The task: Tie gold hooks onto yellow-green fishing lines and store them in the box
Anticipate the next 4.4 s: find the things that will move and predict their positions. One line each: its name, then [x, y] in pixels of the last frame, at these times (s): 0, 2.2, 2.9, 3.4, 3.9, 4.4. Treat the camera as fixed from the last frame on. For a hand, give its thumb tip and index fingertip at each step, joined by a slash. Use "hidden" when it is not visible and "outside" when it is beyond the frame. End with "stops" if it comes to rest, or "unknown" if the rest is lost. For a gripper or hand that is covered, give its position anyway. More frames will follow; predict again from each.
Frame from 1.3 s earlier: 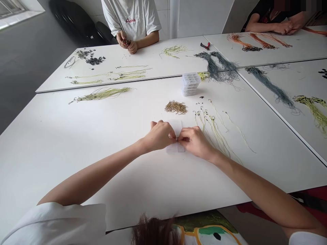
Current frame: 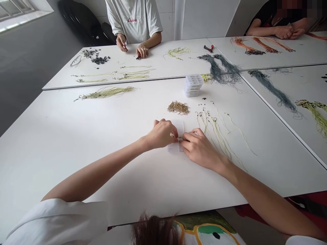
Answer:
left hand: [177, 140]/[176, 140] [215, 244]/outside [137, 235]/outside [154, 186]/[161, 190] [194, 118]/[196, 119] [194, 112]/[193, 114]
right hand: [185, 143]/[185, 150] [221, 113]/[219, 110] [215, 120]/[213, 117] [212, 119]/[209, 117] [213, 116]/[209, 116] [207, 120]/[203, 120]

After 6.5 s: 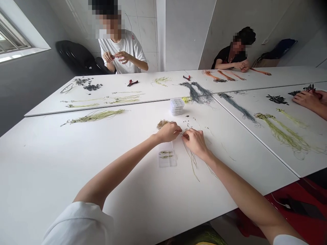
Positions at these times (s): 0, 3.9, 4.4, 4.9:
yellow-green fishing line: [188, 146] [188, 137] [193, 135] [196, 137]
right hand: [185, 136]/[184, 138] [179, 128]/[181, 129] [188, 123]/[189, 123] [194, 125]/[194, 126]

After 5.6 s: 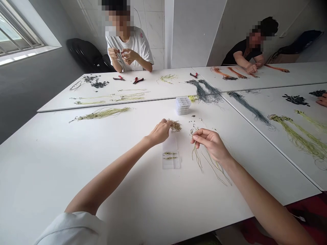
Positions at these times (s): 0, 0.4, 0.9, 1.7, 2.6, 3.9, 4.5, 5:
yellow-green fishing line: [197, 146] [195, 146] [197, 139] [192, 135] [189, 138] [185, 141] [186, 143] [187, 146]
small gold hook: [170, 123] [174, 130] [193, 142] [188, 134] [188, 137] [184, 139] [186, 143] [186, 146]
left hand: [167, 129]/[173, 128] [173, 130]/[177, 129] [189, 145]/[195, 145] [187, 139]/[189, 132] [191, 144]/[192, 138] [185, 136]/[185, 140] [187, 142]/[188, 145] [185, 147]/[189, 149]
right hand: [195, 137]/[194, 138] [192, 138]/[192, 140] [200, 132]/[200, 134] [195, 137]/[194, 139] [191, 140]/[191, 141] [188, 144]/[187, 144] [188, 147]/[187, 146] [188, 149]/[192, 145]

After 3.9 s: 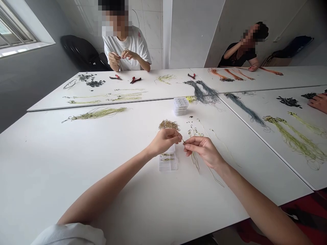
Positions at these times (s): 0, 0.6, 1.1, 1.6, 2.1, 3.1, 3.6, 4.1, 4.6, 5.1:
small gold hook: [182, 140] [184, 144] [184, 148] [183, 147] [186, 145] stops
left hand: [183, 138]/[183, 142] [185, 144]/[186, 147] [183, 149]/[187, 150] [181, 145]/[180, 150] [185, 144]/[184, 149] [187, 142]/[186, 147] [184, 145]/[183, 150] [183, 142]/[184, 149] [185, 143]/[187, 149] [185, 140]/[187, 142]
right hand: [186, 146]/[185, 145] [186, 149]/[185, 148] [186, 151]/[190, 146] [188, 147]/[189, 150] [190, 144]/[193, 147] [190, 142]/[190, 143] [191, 146]/[193, 149] [191, 145]/[192, 147] [190, 147]/[188, 144] [192, 144]/[192, 147]

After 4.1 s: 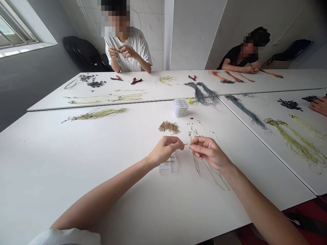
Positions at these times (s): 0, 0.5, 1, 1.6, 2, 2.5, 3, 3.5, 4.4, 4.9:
yellow-green fishing line: [188, 144] [189, 147] [189, 145] [187, 154] [186, 155] [184, 155] [184, 158] [184, 155] [188, 152] [187, 153]
small gold hook: [186, 144] [188, 147] [187, 146] [187, 154] [186, 155] [184, 156] [184, 159] [184, 156] hidden hidden
left hand: [184, 144]/[184, 151] [186, 145]/[187, 152] [186, 142]/[188, 144] [186, 156]/[194, 156] [180, 155]/[193, 153] [176, 154]/[189, 155] [182, 156]/[193, 155] [183, 155]/[190, 152] [188, 151]/[190, 154] [189, 151]/[189, 154]
right hand: [192, 147]/[193, 150] [191, 149]/[189, 146] [192, 146]/[193, 149] [189, 158]/[187, 160] [189, 159]/[187, 159] [187, 159]/[184, 159] [185, 164]/[183, 163] [185, 160]/[186, 161] [187, 156]/[189, 158] [185, 154]/[186, 158]

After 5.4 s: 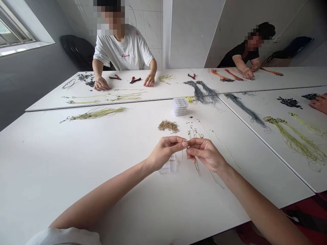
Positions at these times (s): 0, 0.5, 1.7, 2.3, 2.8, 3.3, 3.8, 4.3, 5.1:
small gold hook: hidden hidden hidden [193, 150] [188, 145] [190, 143] [191, 146] [189, 148] [186, 144]
left hand: [189, 143]/[190, 150] [190, 146]/[191, 151] [190, 149]/[194, 154] [193, 157]/[193, 161] [188, 145]/[188, 147] [186, 142]/[188, 145] [192, 150]/[195, 154] [191, 150]/[191, 156] [178, 131]/[180, 134]
right hand: [187, 151]/[185, 147] [187, 152]/[186, 151] [190, 144]/[191, 146] [197, 138]/[197, 138] [190, 147]/[190, 147] [192, 145]/[191, 145] [192, 142]/[191, 144] [190, 144]/[191, 145] [187, 149]/[188, 150]

